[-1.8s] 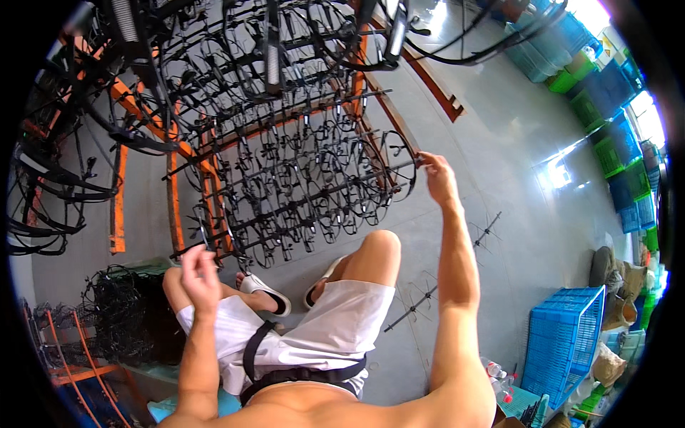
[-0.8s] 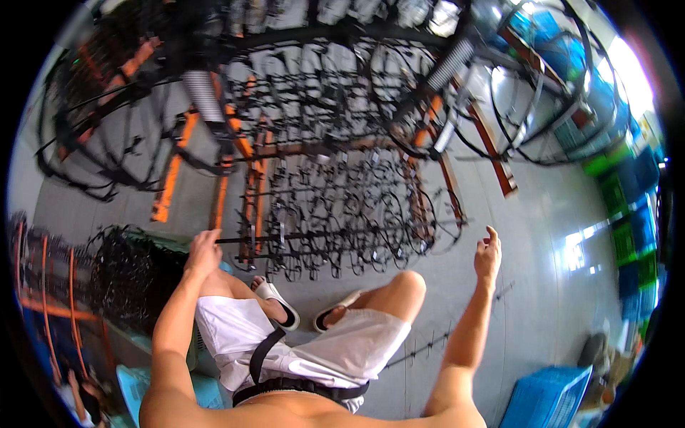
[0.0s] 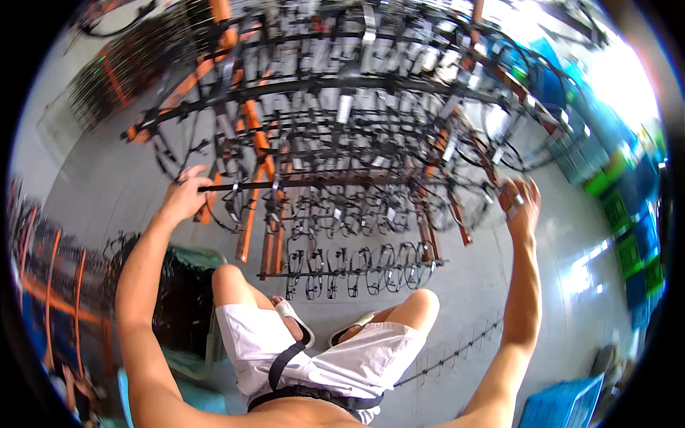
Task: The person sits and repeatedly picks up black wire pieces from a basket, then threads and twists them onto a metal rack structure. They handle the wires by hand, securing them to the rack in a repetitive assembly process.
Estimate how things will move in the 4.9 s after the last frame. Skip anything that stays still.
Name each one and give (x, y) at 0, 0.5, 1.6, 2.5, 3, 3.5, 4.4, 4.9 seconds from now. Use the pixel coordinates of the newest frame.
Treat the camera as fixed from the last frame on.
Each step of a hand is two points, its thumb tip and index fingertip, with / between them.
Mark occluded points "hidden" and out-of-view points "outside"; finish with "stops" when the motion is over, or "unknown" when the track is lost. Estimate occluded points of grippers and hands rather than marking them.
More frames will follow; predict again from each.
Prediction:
metal rod loaded with black frames: (348, 182) (359, 140) hidden (335, 167) stops
metal rod with wire prongs: (455, 354) (455, 354) (498, 365) (321, 276) (332, 261) (343, 254) (333, 255) (323, 253)
left hand: (210, 195)/(209, 185) (222, 187)/(223, 174) (352, 310)/(357, 311) (242, 252)/(248, 253) (252, 253)/(260, 254) (245, 251)/(254, 257) (253, 252)/(258, 257) (210, 317)/(202, 307)
right hand: (507, 194)/(508, 183) (504, 181)/(512, 169) (460, 418)/outside (478, 290)/(487, 266) (461, 257)/(462, 243) (450, 254)/(450, 247) (455, 245)/(455, 237) (374, 322)/(377, 311)

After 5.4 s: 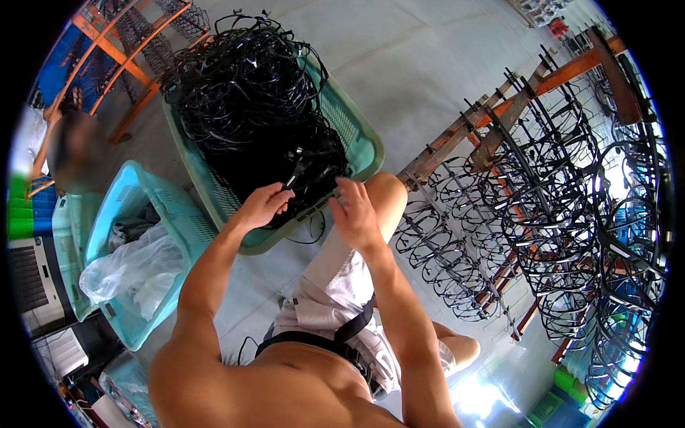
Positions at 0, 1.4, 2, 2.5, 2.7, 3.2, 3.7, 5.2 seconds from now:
black plastic glasses frame: (296, 171) (335, 229) (386, 294) (445, 195) (445, 213) (439, 215) stops
black plastic glasses frame: (296, 171) (295, 182) (351, 196) (329, 252) (345, 253) (370, 224) stops
black plastic glasses frame: (296, 171) (293, 188) (348, 208) (329, 258) (343, 267) (361, 236) stops
left hand: (289, 194)/(289, 199) (296, 203)/(303, 206) (354, 218)/(363, 193) (380, 240)/(396, 228) (402, 241)/(419, 229) (417, 237)/(414, 213) (412, 241)/(410, 228) (410, 236)/(408, 229)
right hand: (335, 203)/(342, 180) (341, 247)/(329, 251) (386, 320)/(382, 314) (456, 199)/(449, 193) (458, 197)/(453, 194) (447, 204)/(446, 200) (448, 201)/(449, 199) (449, 198)/(449, 196)

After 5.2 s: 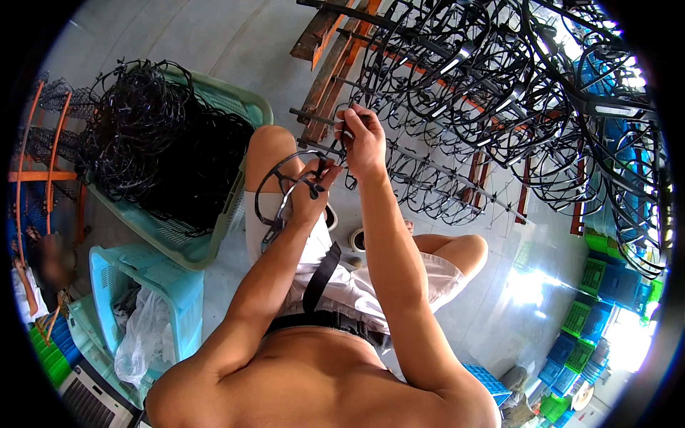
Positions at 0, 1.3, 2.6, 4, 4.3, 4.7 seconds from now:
black plastic glasses frame: (287, 182) (288, 177) (283, 173) (472, 179) (440, 144) (384, 151)
black plastic glasses frame: (289, 198) (284, 190) (280, 187) (323, 244) (277, 252) (385, 221)
left hand: (337, 171)/(332, 164) (343, 168)/(343, 155) (340, 163)/(334, 162) (323, 208)/(330, 186) (309, 203)/(339, 198) (381, 182)/(373, 163)
right hand: (351, 112)/(351, 110) (354, 109)/(349, 113) (354, 116)/(346, 119) (481, 209)/(466, 204) (447, 146)/(437, 151) (394, 126)/(390, 133)

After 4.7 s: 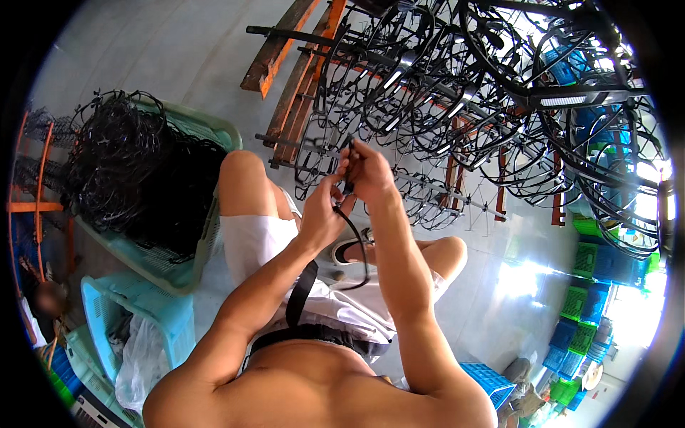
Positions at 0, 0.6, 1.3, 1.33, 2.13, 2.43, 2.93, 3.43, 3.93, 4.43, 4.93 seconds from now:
black plastic glasses frame: (356, 235) (342, 232) (342, 230) (342, 230) (350, 219) (353, 219) (357, 221) (374, 260) (407, 160) (392, 168) (388, 171)
left hand: (349, 198)/(340, 179) (341, 201)/(340, 183) (344, 200)/(341, 183) (344, 200)/(341, 183) (348, 197)/(345, 191) (350, 194)/(345, 193) (349, 196)/(347, 188) (355, 237)/(358, 208) (363, 187)/(350, 186) (360, 190)/(350, 195) (361, 180)/(350, 180)
right hand: (359, 140)/(355, 148) (363, 142)/(359, 147) (364, 140)/(360, 147) (365, 141)/(360, 147) (363, 152)/(361, 158) (364, 150)/(361, 157) (369, 156)/(368, 153) (401, 257)/(382, 251) (415, 157)/(408, 165) (403, 152)/(398, 158) (400, 163)/(394, 165)

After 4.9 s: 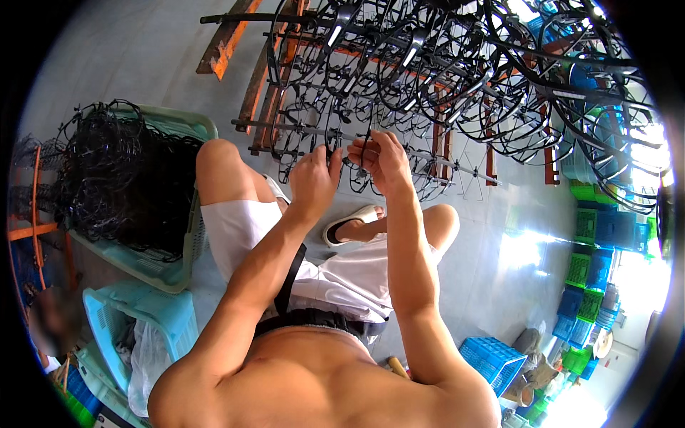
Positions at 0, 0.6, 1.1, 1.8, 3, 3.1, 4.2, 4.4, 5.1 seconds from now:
black plastic glasses frame: hidden hidden hidden (165, 203) (199, 186) (326, 180) (401, 157) stops
black plastic glasses frame: hidden hidden hidden (165, 203) (157, 207) (159, 210) (318, 179) (313, 176) (310, 156)
bunch of black plastic frames: hidden hidden hidden (164, 204) (155, 211) (157, 213) (313, 204) (313, 198) (311, 191)
left hand: (337, 153)/(327, 154) (340, 150)/(328, 154) (234, 162)/(222, 155) (171, 223)/(162, 211) (146, 228)/(152, 211) (136, 223)/(160, 210) (354, 177)/(345, 148) (355, 171)/(346, 144) (359, 175)/(350, 146)
right hand: (377, 131)/(371, 135) (375, 135)/(372, 140) (402, 140)/(400, 140) (205, 206)/(201, 187) (241, 198)/(233, 196) (347, 202)/(334, 194) (410, 142)/(406, 144) stops

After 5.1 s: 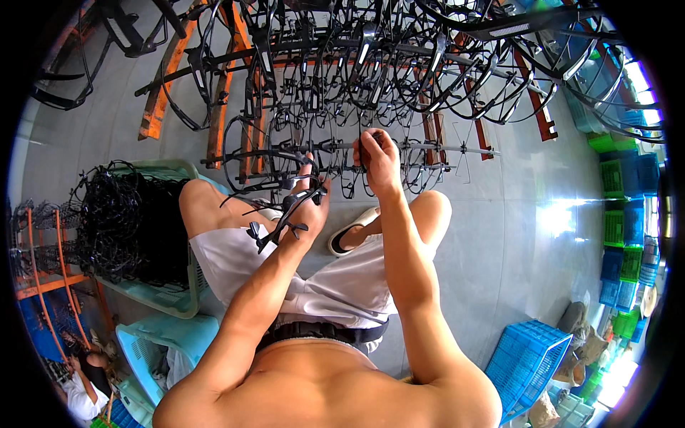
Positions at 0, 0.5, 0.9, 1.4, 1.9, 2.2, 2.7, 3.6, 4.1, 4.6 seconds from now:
black plastic glasses frame: (273, 177) (270, 162) (270, 156) (293, 218) (343, 275) (365, 281) (392, 135) (393, 144) (395, 146) (395, 151)
bunch of black plastic frames: (280, 209) (280, 200) (281, 198) (268, 240) (253, 255) (264, 260) (310, 213) (326, 201) (327, 200) (326, 194)
left hand: (327, 182)/(308, 156) (326, 169)/(303, 141) (327, 168)/(306, 139) (326, 267)/(328, 261) (305, 289)/(315, 255) (339, 287)/(345, 279) (366, 182)/(354, 170) (368, 173)/(361, 177) (368, 172)/(360, 175) (369, 167)/(361, 168)
right hand: (366, 134)/(365, 137) (364, 144)/(366, 147) (368, 134)/(367, 138) (330, 231)/(301, 202) (382, 242)/(358, 212) (372, 292)/(354, 268) (405, 119)/(399, 121) (396, 125)/(395, 125) (396, 127)/(397, 128) (400, 134)/(401, 137)

